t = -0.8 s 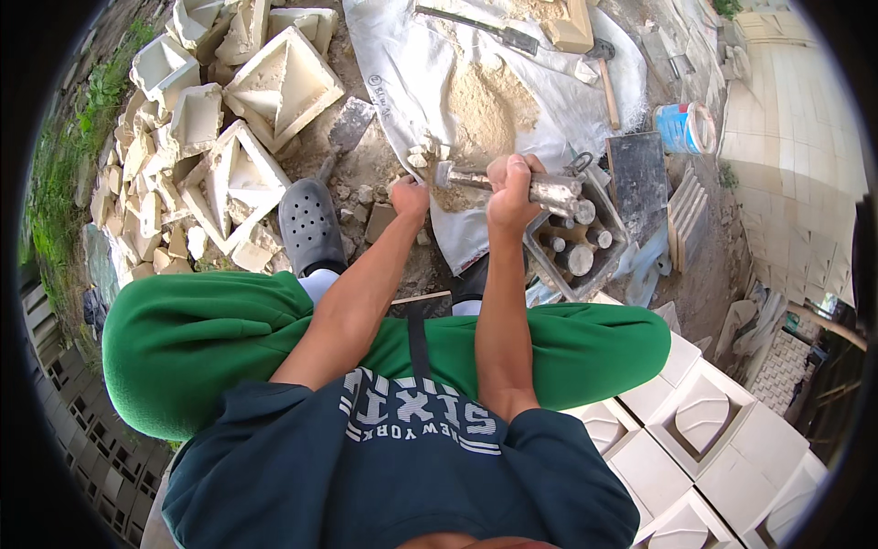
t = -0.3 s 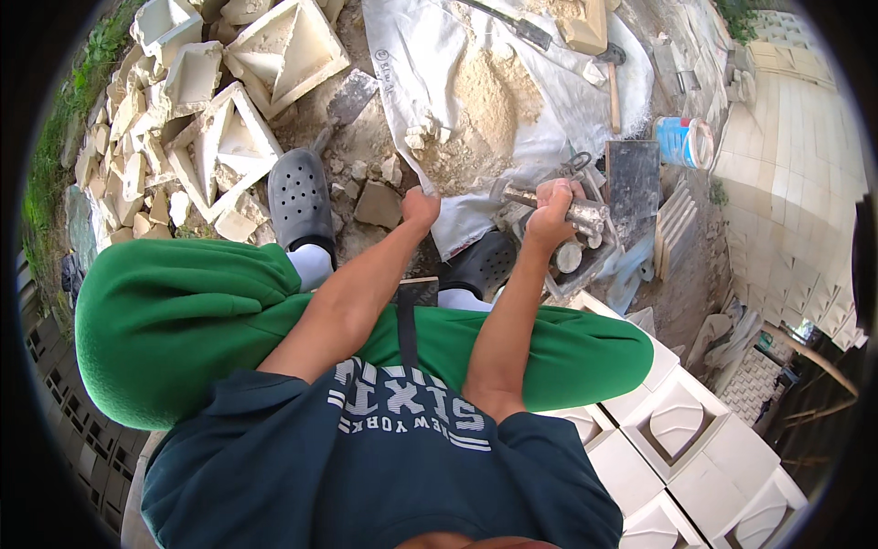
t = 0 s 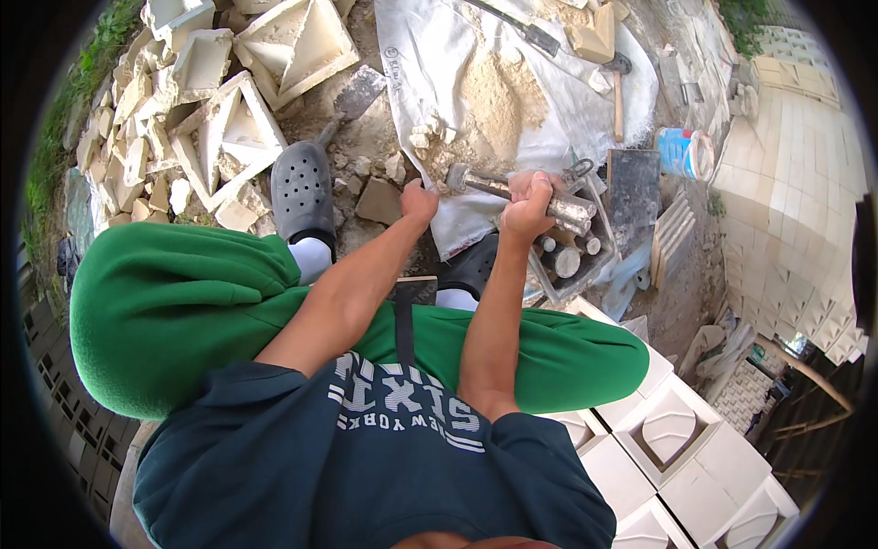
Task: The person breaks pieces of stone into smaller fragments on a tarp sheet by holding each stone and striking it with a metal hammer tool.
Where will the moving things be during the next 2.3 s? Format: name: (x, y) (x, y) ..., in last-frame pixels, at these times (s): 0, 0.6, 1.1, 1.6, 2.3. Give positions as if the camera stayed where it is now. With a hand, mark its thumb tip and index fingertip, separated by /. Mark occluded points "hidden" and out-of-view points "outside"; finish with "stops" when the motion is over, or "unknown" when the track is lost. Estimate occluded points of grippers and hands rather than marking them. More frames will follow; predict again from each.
metal hammer tool: (523, 196) (514, 182) (523, 195) (546, 201) (518, 190)
left hand: (433, 188)/(428, 188) (428, 176)/(423, 171) stops
right hand: (539, 176)/(536, 194) (528, 164)/(527, 186) (542, 168)/(539, 193) (561, 180)/(555, 201) (535, 168)/(530, 187)

